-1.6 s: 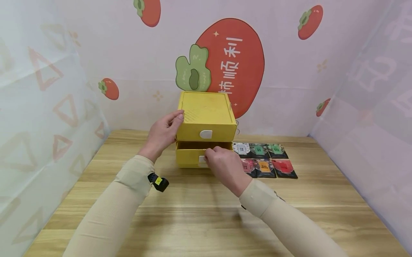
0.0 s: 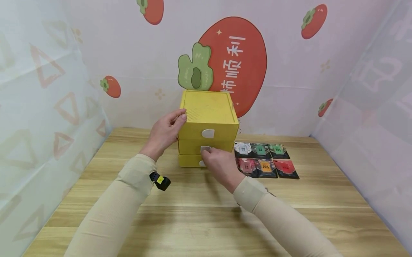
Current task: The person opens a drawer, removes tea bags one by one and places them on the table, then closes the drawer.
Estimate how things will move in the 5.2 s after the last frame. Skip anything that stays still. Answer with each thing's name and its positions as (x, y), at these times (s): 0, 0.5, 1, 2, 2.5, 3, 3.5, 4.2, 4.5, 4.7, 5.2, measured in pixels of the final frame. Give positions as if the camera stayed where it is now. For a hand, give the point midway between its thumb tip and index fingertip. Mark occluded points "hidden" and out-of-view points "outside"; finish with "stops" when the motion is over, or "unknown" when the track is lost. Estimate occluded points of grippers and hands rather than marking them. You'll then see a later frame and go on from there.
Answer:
yellow bottom drawer: (198, 161) (199, 162) (200, 164) (203, 171) (204, 174) (204, 177) (205, 179) (205, 182) stops
right hand: (204, 156) (203, 162) (202, 165) (201, 180) (201, 188) (201, 194) (201, 198) (203, 203) (202, 205) (203, 204) (199, 185)

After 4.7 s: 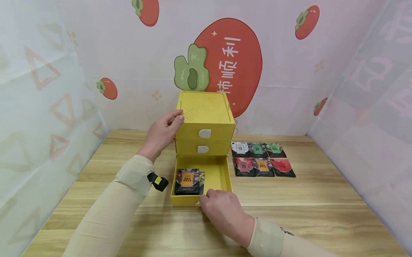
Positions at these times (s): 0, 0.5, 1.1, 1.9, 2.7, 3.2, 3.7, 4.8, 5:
black tea bag with orange label: (187, 181) (187, 181) (187, 181) (186, 179) (189, 173) (206, 170) (238, 167) (250, 187) (250, 187)
right hand: (200, 204) (196, 184) (192, 186) (190, 181) (192, 175) (212, 171) (244, 169) (255, 190) (255, 191)

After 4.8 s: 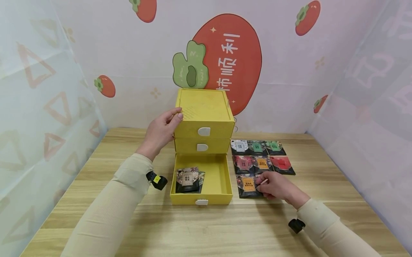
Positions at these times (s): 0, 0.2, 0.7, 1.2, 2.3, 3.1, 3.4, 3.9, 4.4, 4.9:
black tea bag with beige label: (187, 179) (187, 179) (187, 179) (187, 179) (187, 179) (187, 179) (186, 179) (185, 177) (190, 175) (207, 170)
right hand: (255, 188) (255, 189) (254, 190) (254, 189) (215, 171) (191, 183) (189, 184) (186, 182) (192, 175) (212, 170)

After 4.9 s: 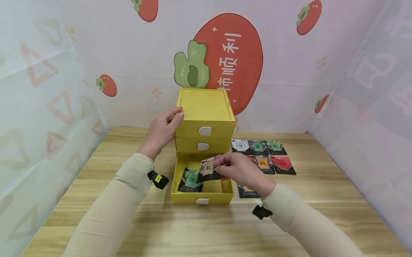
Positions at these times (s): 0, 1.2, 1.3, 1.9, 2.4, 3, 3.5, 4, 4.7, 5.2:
black tea bag with beige label: (208, 169) (272, 178) (273, 180) (271, 184) stops
right hand: (212, 170) (277, 176) (278, 178) (278, 183) (277, 184) (277, 183) (268, 174) (232, 169) (198, 174) (196, 180)

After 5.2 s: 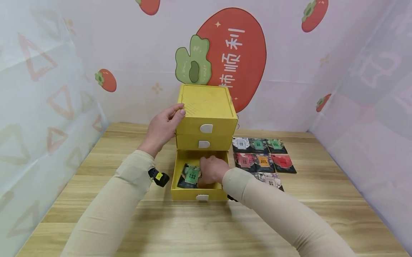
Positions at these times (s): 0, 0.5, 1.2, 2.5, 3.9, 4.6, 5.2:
black tea bag with green label: (191, 176) (189, 178) (186, 181) (239, 160) (295, 183) stops
right hand: (197, 178) (196, 178) (192, 182) (244, 157) (298, 180) stops

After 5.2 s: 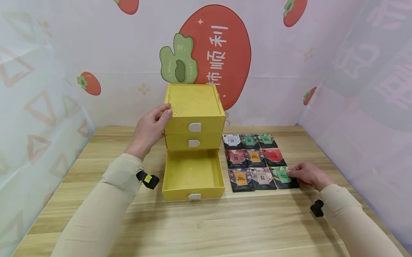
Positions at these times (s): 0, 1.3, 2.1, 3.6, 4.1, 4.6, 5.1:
yellow bottom drawer: (193, 176) (193, 176) (193, 176) (193, 170) (191, 165) (189, 162) (188, 158)
right hand: (286, 177) (253, 160) (203, 188) (194, 184) (194, 171) (195, 163) (195, 159)

